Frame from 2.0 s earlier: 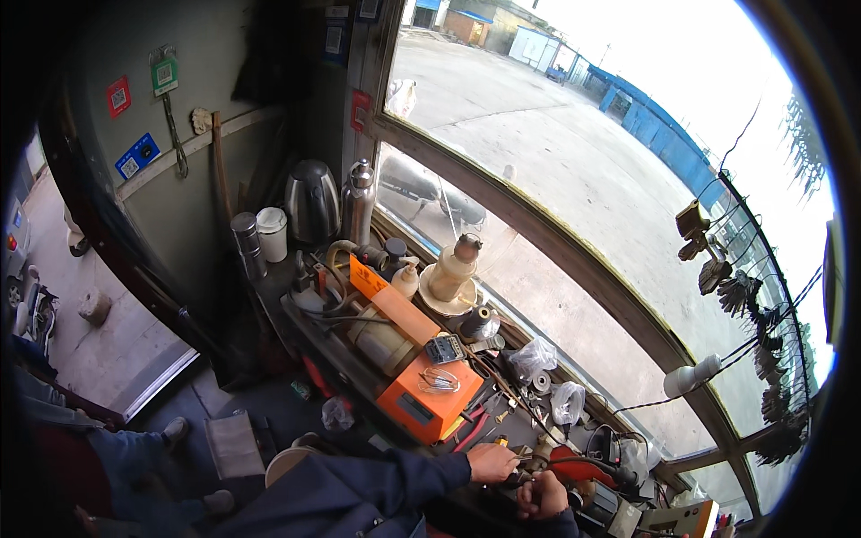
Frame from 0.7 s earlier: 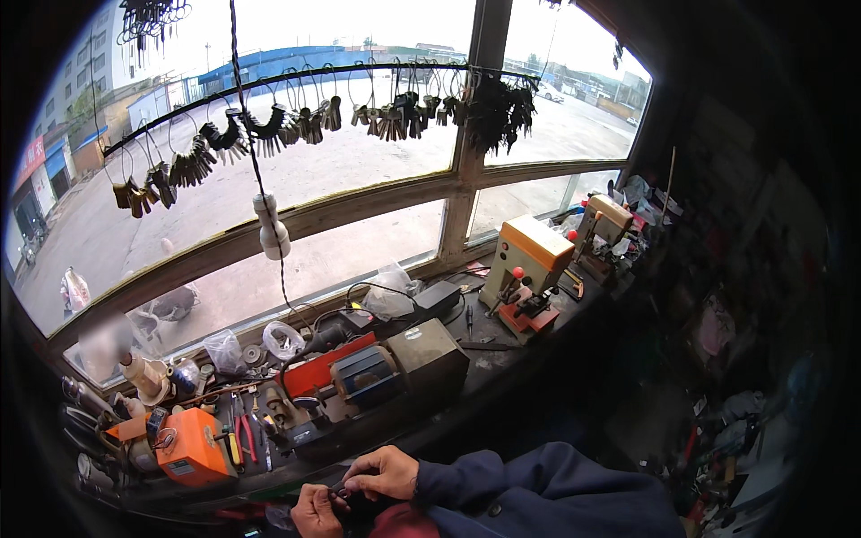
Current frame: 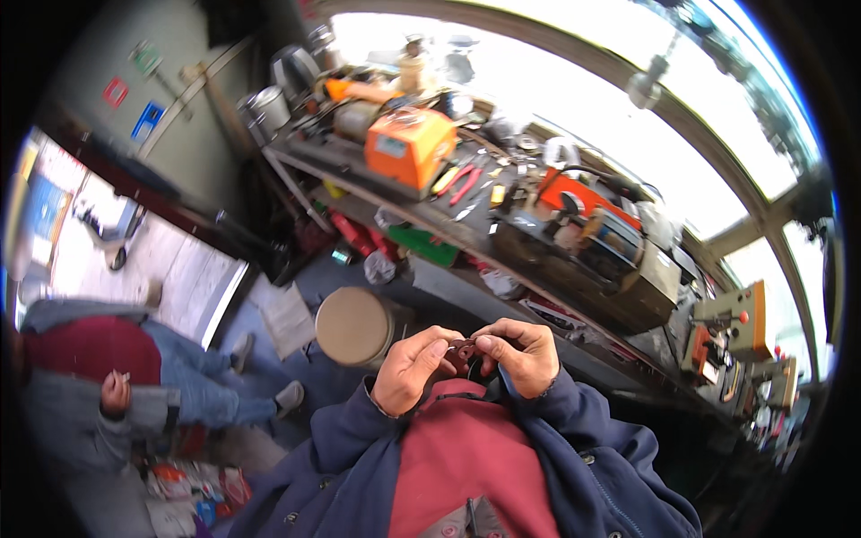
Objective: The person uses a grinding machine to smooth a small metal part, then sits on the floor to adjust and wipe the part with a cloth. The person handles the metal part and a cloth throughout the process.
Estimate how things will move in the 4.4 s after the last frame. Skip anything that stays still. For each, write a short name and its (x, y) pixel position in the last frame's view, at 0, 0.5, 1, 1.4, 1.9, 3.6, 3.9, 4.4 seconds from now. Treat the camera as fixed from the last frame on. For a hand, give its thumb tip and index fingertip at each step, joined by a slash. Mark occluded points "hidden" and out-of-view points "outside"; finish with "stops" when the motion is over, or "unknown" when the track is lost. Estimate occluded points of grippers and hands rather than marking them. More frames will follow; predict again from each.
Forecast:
small metal key with ring: (461, 346) (371, 368) (366, 369) (368, 376) (362, 380) (361, 372) stops
left hand: (441, 339)/(466, 343) (362, 376)/(373, 370) (353, 378)/(362, 372) (359, 379)/(367, 372) (348, 387)/(359, 380) (346, 378)/(359, 373) (342, 374)/(355, 368) (341, 373)/(353, 369)
right hand: (484, 338)/(475, 341) (390, 359)/(385, 362) (385, 354)/(379, 359) (384, 367)/(374, 368) (386, 373)/(383, 366) (382, 368)/(387, 361) (379, 365)/(384, 357) (376, 364)/(380, 358)

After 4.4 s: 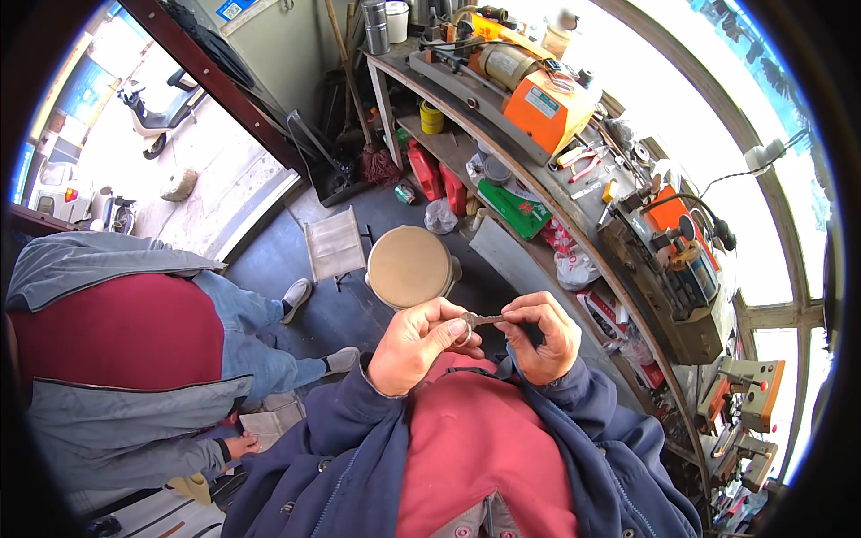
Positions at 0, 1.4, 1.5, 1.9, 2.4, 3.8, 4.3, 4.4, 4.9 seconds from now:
small metal key with ring: (478, 320) (446, 312) (362, 278) (192, 304) (203, 299) hidden hidden hidden hidden
left hand: (460, 322)/(470, 320) (422, 315)/(435, 313) (346, 294)/(363, 289) (192, 316)/(197, 307) (198, 311)/(204, 299) (461, 411)/(471, 397) unknown
right hand: (502, 322)/(514, 316) (504, 326)/(511, 319) (509, 321)/(512, 318) (501, 312)/(502, 313) (490, 308)/(491, 308) (513, 370)/(502, 360) (488, 432)/(476, 422) (483, 447)/(471, 439) (467, 495)/(456, 489)

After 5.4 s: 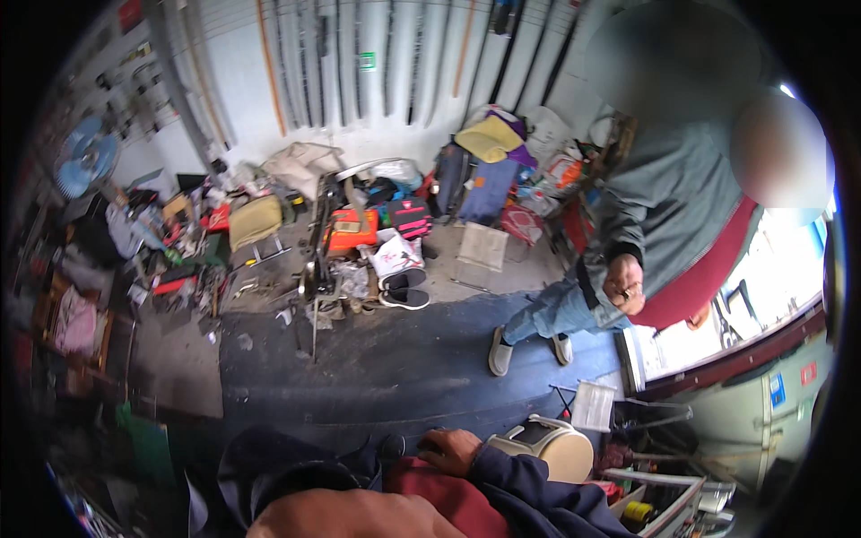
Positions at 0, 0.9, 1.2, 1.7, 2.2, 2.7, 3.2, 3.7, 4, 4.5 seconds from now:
right hand: (422, 456)/(421, 444) (418, 442)/(415, 434) (366, 433)/(362, 424) (337, 421)/(344, 412) (283, 416)/(288, 406) (204, 376)/(206, 375) (170, 326)/(175, 326) (154, 323)/(158, 322) (163, 305)/(171, 305) (197, 273)/(206, 274)

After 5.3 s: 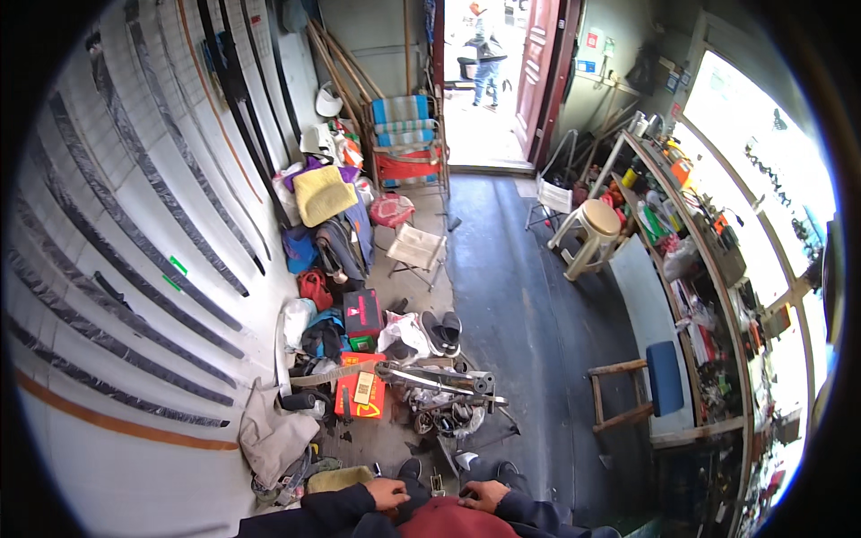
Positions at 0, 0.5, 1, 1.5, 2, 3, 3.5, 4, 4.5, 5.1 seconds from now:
left hand: (410, 501)/(402, 500) (413, 503)/(408, 497) (448, 518)/(450, 519) (424, 500)/(428, 502) (410, 506)/(414, 506) (395, 533)/(397, 532) (397, 521)/(404, 521) (398, 518)/(403, 521) (383, 512)/(387, 511) (397, 513)/(405, 513)
right hand: (459, 503)/(462, 497) (472, 525)/(479, 519) outside outside outside (412, 533)/(408, 534) (426, 522)/(427, 521) (401, 516)/(407, 515) (380, 511)/(387, 510) (421, 523)/(425, 523)

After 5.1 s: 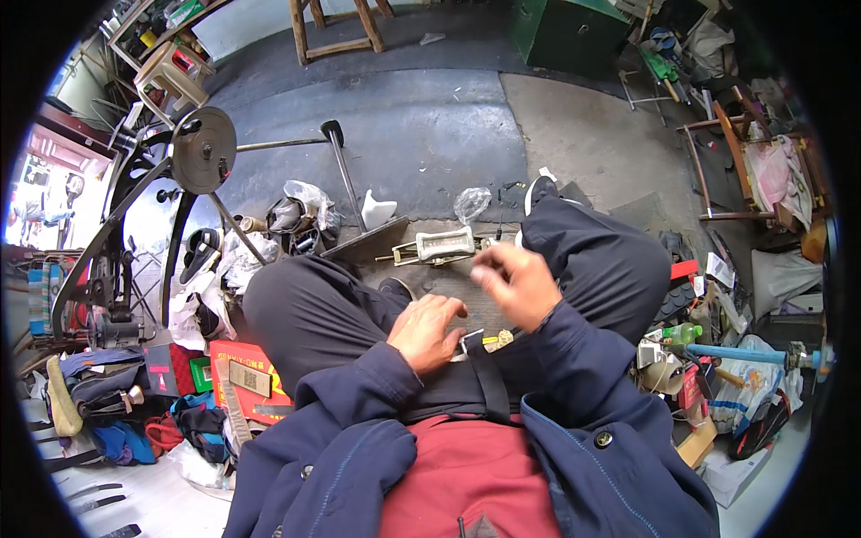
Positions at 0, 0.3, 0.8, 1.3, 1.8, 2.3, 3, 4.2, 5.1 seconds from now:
metal scissor jack with crank handle: (443, 246) (443, 246) (456, 250) (450, 254) (449, 259) (449, 257) (452, 257) (450, 256) (451, 268)
left hand: (461, 330)/(462, 313) (444, 266)/(446, 231) (451, 268)/(450, 242) (454, 267)/(454, 243) (456, 266)/(456, 242) (457, 268)/(455, 242) (459, 264)/(458, 240) (453, 268)/(455, 246) (453, 268)/(453, 246)
right hand: (480, 273)/(482, 263) (523, 221)/(518, 224) (508, 247)/(506, 257) (501, 222)/(499, 225) (495, 225)/(491, 232) (507, 216)/(503, 221) (508, 230)/(511, 242) (503, 223)/(501, 229) (506, 244)/(503, 247)

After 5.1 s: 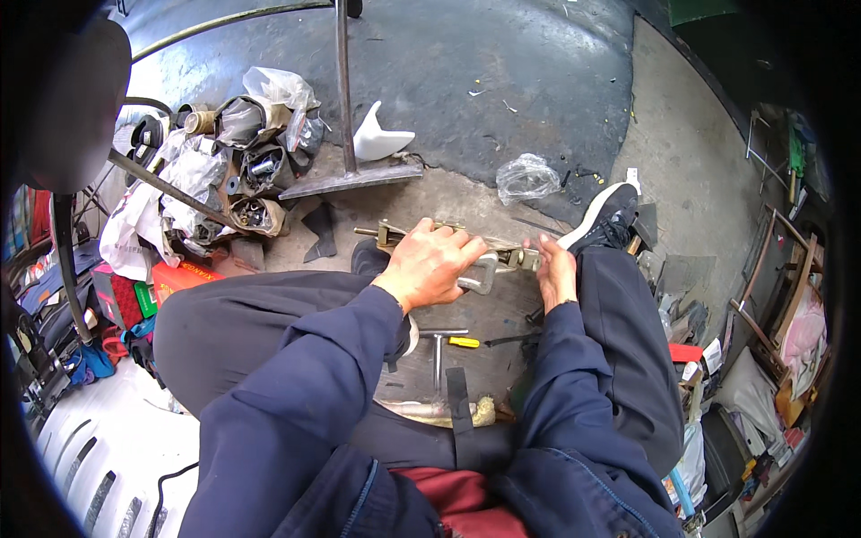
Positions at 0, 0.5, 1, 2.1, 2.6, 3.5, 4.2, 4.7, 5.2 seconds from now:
right hand: (541, 237)/(535, 235) (548, 272)/(545, 269) (514, 299)/(513, 300) (547, 213)/(541, 207) (541, 294)/(540, 294) (561, 240)/(553, 240) (536, 260)/(541, 251) (560, 253)/(554, 254) (522, 282)/(524, 283)

